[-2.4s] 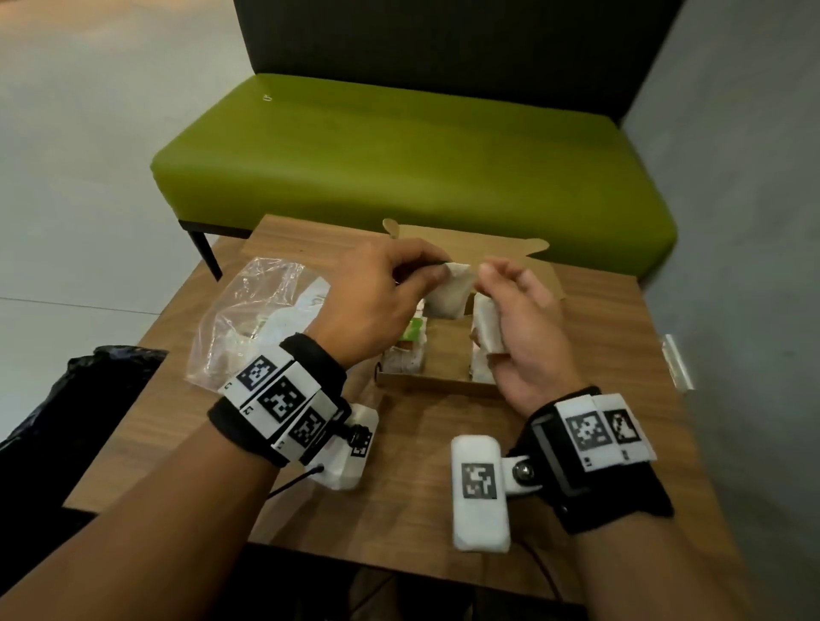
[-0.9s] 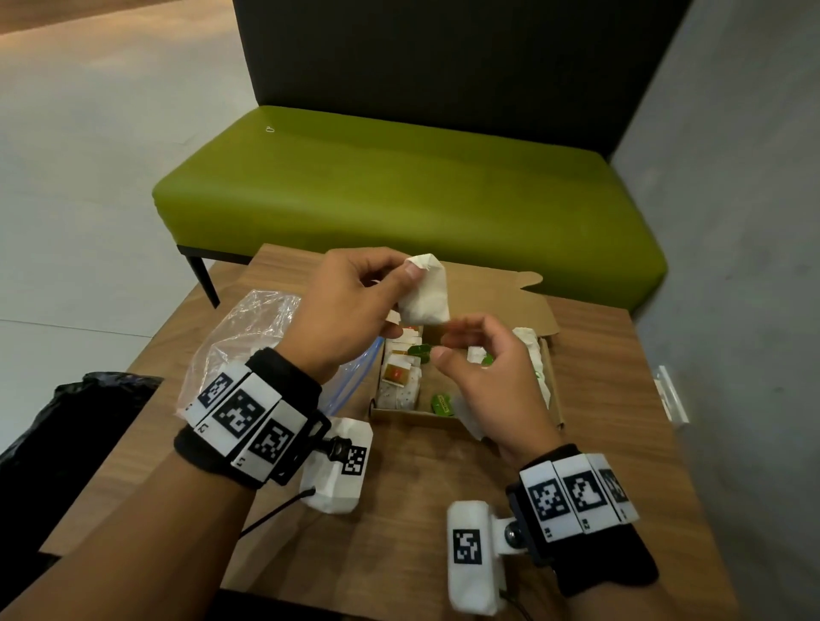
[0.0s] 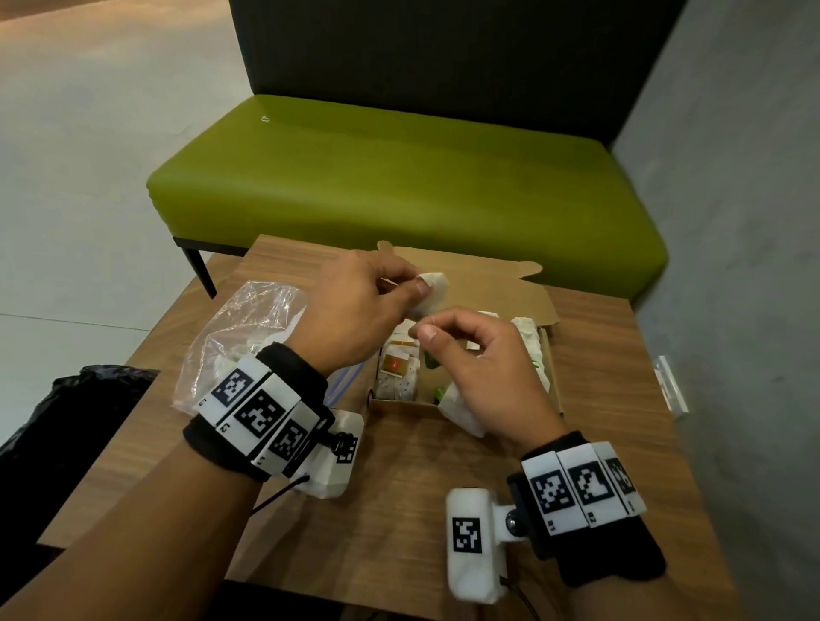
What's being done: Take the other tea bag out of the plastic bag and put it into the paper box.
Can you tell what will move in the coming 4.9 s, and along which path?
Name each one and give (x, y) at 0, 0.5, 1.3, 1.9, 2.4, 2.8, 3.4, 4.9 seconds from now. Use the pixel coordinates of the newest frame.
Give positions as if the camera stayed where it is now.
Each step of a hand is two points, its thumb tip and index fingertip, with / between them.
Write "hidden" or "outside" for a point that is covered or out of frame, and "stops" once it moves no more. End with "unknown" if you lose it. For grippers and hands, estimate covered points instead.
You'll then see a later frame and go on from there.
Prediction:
white tea bag with green tag: (432, 292) (433, 334) (431, 339) (435, 322) (490, 337) (506, 323) (500, 388) (489, 390)
white tea bag with green tag: (459, 408) (478, 382) (486, 380) (479, 391) (519, 390) (581, 327) (548, 328) (484, 298)
left hand: (426, 279)/(427, 286) (432, 296)/(433, 322) (439, 306)/(440, 334) (445, 302)/(439, 304) (493, 318)/(492, 311) (494, 304)/(504, 302) (489, 368)/(488, 362) (483, 281)/(483, 291)
right hand: (424, 326)/(412, 331) (450, 316)/(453, 297) (462, 304)/(455, 296) (442, 318)/(442, 304) (491, 315)/(495, 320) (601, 246)/(602, 264) (557, 287)/(563, 287) (510, 309)/(507, 281)

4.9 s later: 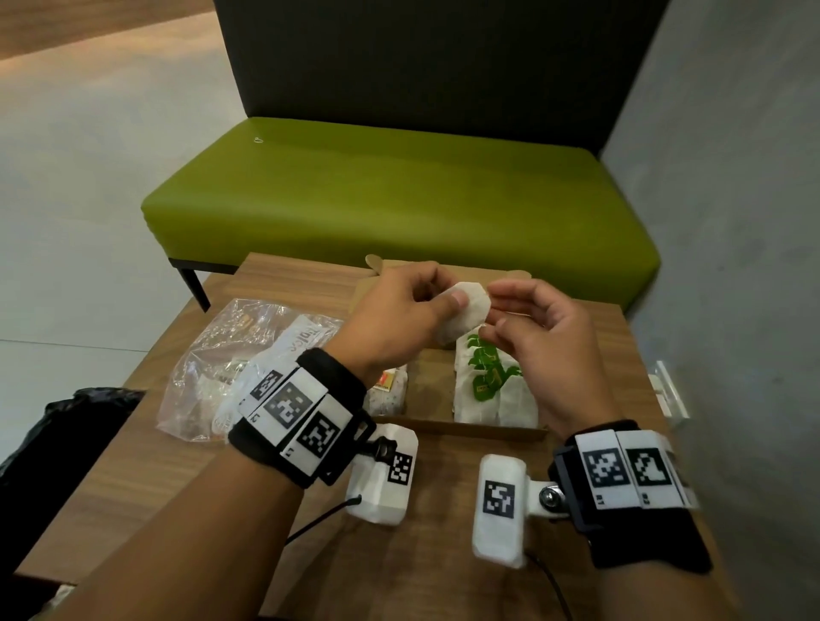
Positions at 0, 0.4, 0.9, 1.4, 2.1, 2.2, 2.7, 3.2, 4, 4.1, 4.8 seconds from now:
white tea bag with green tag: (466, 309) (453, 345) (458, 326) (467, 308) (428, 291) (431, 298) (445, 305) (406, 285) (432, 340) (432, 339) (443, 313)
left hand: (464, 292)/(464, 301) (469, 330)/(468, 323) (472, 292)/(466, 297) (478, 279)/(474, 276) (438, 264)/(431, 265) (443, 274)/(434, 277) (456, 274)/(449, 278) (406, 254)/(397, 263) (439, 304)/(444, 311) (436, 304)/(443, 312) (442, 276)/(450, 288)
right hand: (494, 318)/(488, 290) (479, 316)/(475, 313) (454, 325)/(441, 315) (441, 331)/(434, 336) (437, 320)/(439, 335) (446, 313)/(446, 330) (453, 345)/(459, 298) (416, 330)/(409, 352) (445, 301)/(446, 293) (454, 297)/(452, 288) (472, 288)/(463, 295)

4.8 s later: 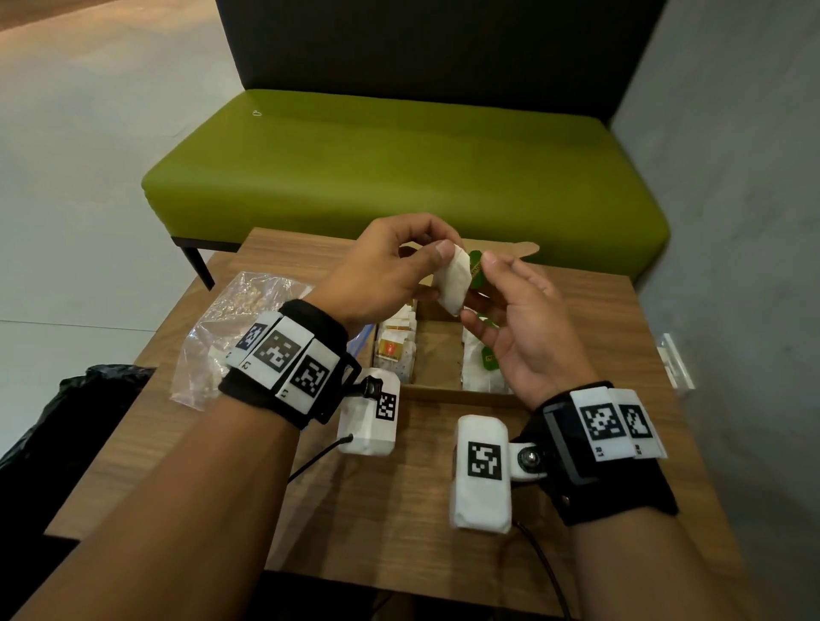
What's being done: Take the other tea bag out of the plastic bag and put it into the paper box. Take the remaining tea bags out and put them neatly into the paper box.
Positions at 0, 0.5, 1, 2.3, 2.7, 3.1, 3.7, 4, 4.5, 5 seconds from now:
white tea bag with green tag: (452, 279) (452, 289) (504, 324) (539, 374) (530, 374) (521, 374) stops
clear plastic zip bag: (231, 327) (231, 327) (231, 327) (231, 327) (231, 327) (232, 357) (218, 346) (228, 341) (230, 342) (236, 343)
bunch of orange-tagged tea bags: hidden hidden hidden hidden hidden (244, 378) (233, 365) (247, 365) (246, 363) (258, 365)
left hand: (451, 243)/(459, 255) (458, 249)/(474, 247) (507, 306)/(509, 303) (538, 383)/(523, 344) (422, 271)/(395, 263) (262, 291)/(227, 295) (213, 318)/(215, 321) (226, 316)/(233, 317) (240, 313)/(243, 313) (224, 302)/(234, 305)
right hand: (481, 256)/(473, 262) (459, 271)/(461, 261) (516, 310)/(516, 319) (537, 362)/(543, 346) (423, 327)/(436, 332) (314, 356)/(340, 360) (345, 331)/(338, 307) (292, 324)/(311, 349) (245, 393)/(265, 350) (301, 359)/(292, 345)

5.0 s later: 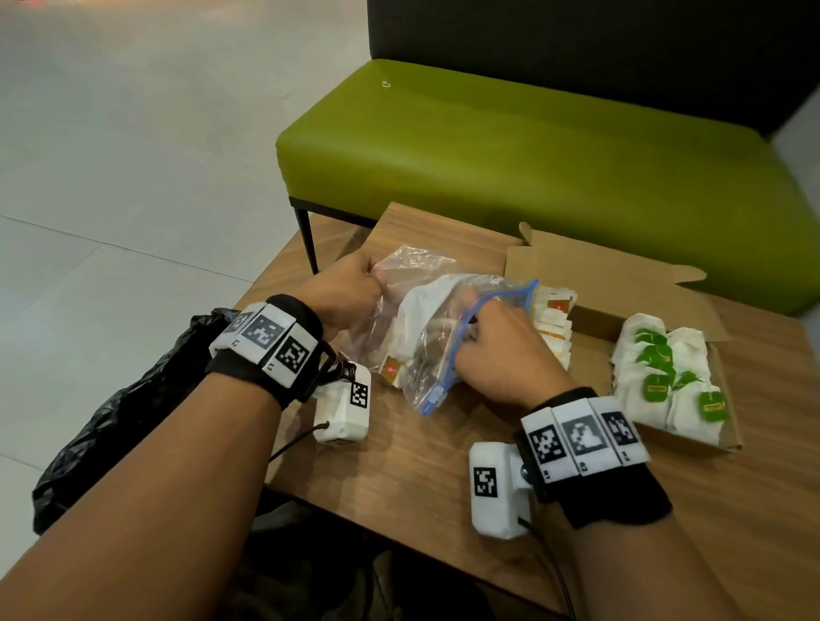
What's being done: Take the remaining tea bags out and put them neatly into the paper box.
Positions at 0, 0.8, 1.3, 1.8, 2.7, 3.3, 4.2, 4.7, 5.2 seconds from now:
clear plastic zip bag: (423, 323) (425, 309) (525, 312) stops
bunch of orange-tagged tea bags: (420, 346) (572, 267) (654, 292) (706, 304) (744, 295) (721, 307) (727, 314) (746, 327) (725, 332)
tea bag with orange tag: hidden hidden hidden hidden hidden hidden (679, 272) (651, 277) (621, 334)
tea bag with orange tag: hidden hidden hidden hidden hidden hidden (731, 280) (751, 295) (724, 301)
left hand: (382, 275)/(390, 280) (366, 276)/(371, 281) (632, 254)/(613, 241) (698, 303)/(688, 290) (747, 275)/(711, 278) (719, 296)/(659, 290) (634, 260)/(636, 255) (623, 253)/(629, 268) (587, 305)/(587, 311)
right hand: (457, 347)/(447, 331) (570, 252)/(567, 242) (621, 267)/(615, 251) (741, 279)/(680, 278) (796, 276)/(683, 264) (699, 276)/(661, 273) (708, 277)/(696, 279) (728, 295)/(710, 294) (701, 299)/(678, 298)

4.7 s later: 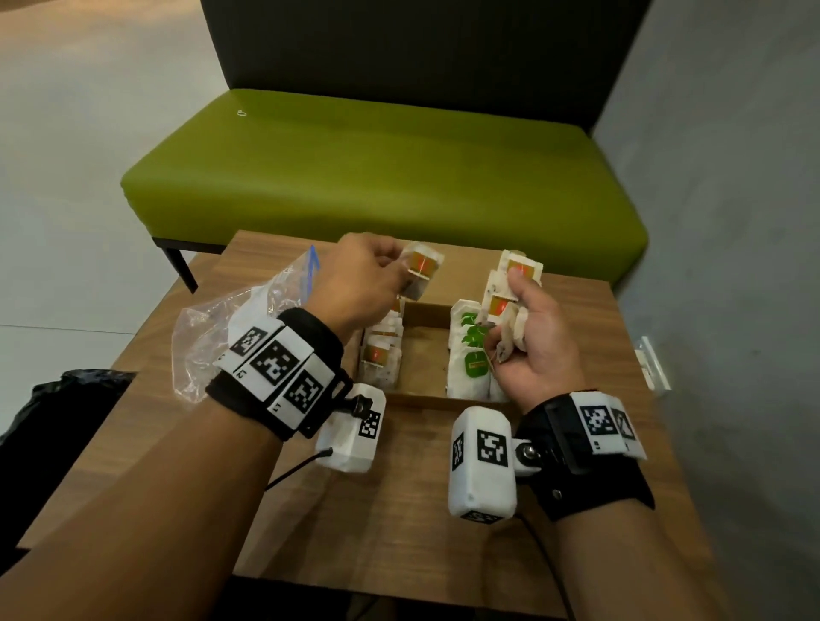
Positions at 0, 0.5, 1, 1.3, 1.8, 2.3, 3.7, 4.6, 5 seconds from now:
bunch of orange-tagged tea bags: (510, 298) (500, 305) (498, 312) (497, 312) (499, 309) (492, 308) (492, 324) (489, 332) (486, 335)
tea bag with orange tag: (419, 269) (430, 322) (436, 328) (441, 332) (442, 330) (430, 322) hidden hidden hidden
tea bag with orange tag: (520, 270) (507, 278) (506, 282) (505, 282) (508, 281) (496, 280) (422, 334) (424, 328) (424, 328)
tea bag with orange tag: hidden hidden hidden hidden hidden hidden hidden (457, 284) (441, 281)
left hand: (410, 250)/(421, 263) (409, 301)/(412, 306) (424, 312)/(433, 296) (435, 328)/(441, 287) (444, 329)/(439, 285) (454, 253)/(448, 255) (418, 310)/(429, 311) (452, 266)/(452, 274) (441, 253)/(446, 270)
right hand: (502, 273)/(495, 274) (487, 280)/(478, 282) (485, 286)/(477, 287) (484, 285)/(476, 290) (488, 285)/(479, 288) (489, 287)/(476, 288) (492, 287)/(477, 296) (488, 283)/(461, 287) (481, 274)/(480, 288)

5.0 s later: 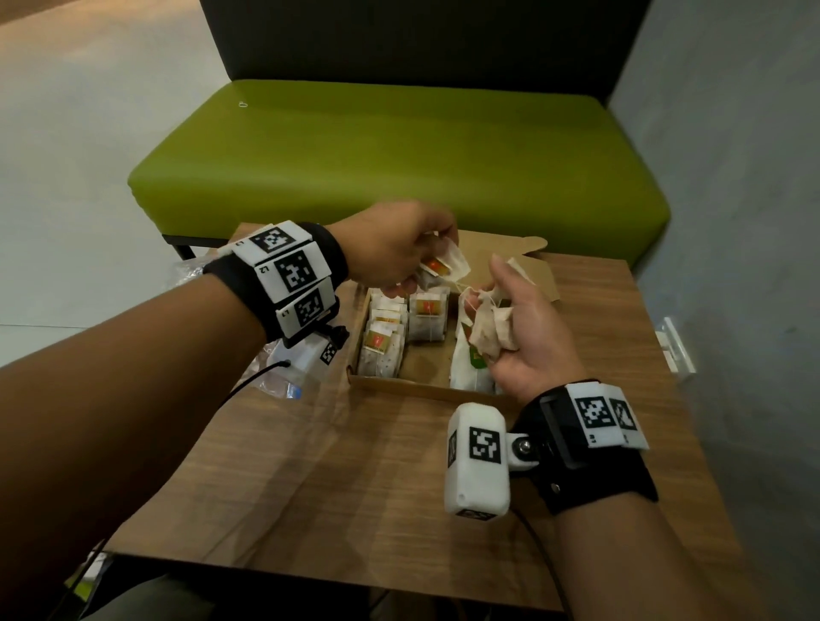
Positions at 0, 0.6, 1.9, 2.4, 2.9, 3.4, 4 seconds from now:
bunch of orange-tagged tea bags: (492, 320) (501, 322) (562, 316) (563, 312) (484, 358) (487, 343) (464, 343)
tea bag with orange tag: (443, 265) (456, 254) (394, 141) (370, 198) (412, 173) (394, 189) (404, 193)
left hand: (442, 236)/(449, 254) (442, 255)/(444, 257) (383, 123)/(385, 145) (359, 185)/(361, 197) (408, 161)/(417, 167) (399, 184)/(398, 188) (423, 172)/(429, 186)
right hand: (485, 256)/(484, 271) (480, 267)/(484, 273) (554, 260)/(563, 284) (546, 250)/(550, 266) (424, 307)/(439, 302) (440, 277)/(442, 279) (405, 295)/(414, 292)

